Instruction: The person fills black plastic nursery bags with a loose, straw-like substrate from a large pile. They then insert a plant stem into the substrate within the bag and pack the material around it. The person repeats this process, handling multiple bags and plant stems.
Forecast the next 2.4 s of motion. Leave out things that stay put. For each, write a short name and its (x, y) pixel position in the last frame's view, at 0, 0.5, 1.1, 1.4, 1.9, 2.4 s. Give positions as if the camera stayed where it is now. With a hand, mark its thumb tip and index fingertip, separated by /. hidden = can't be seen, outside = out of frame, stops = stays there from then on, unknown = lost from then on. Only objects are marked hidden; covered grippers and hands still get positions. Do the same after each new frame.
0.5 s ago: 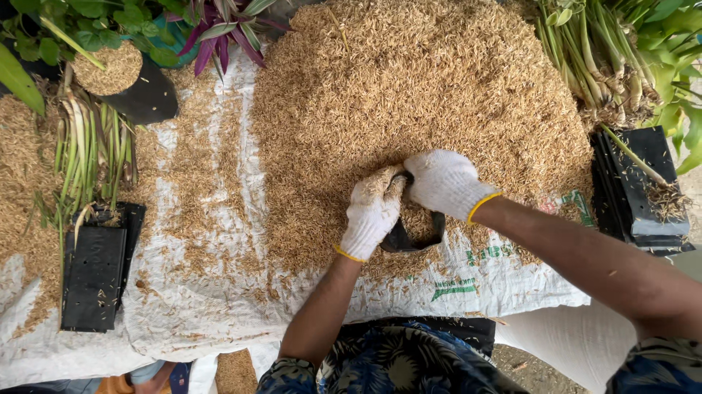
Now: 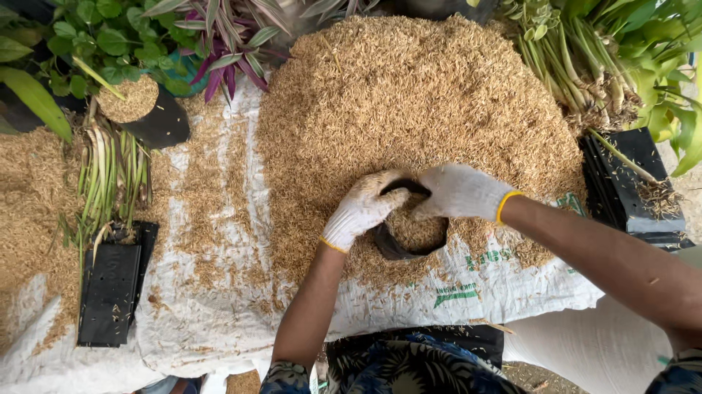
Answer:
left hand: (406, 191)/(413, 175) (400, 192)/(392, 181) (406, 188)/(405, 183) (394, 188)/(391, 182) (406, 189)/(406, 179) (399, 188)/(399, 179)
right hand: (414, 211)/(422, 196) (405, 198)/(415, 194) (413, 202)/(416, 197) (399, 196)/(402, 187) (409, 206)/(418, 197) (411, 199)/(408, 186)

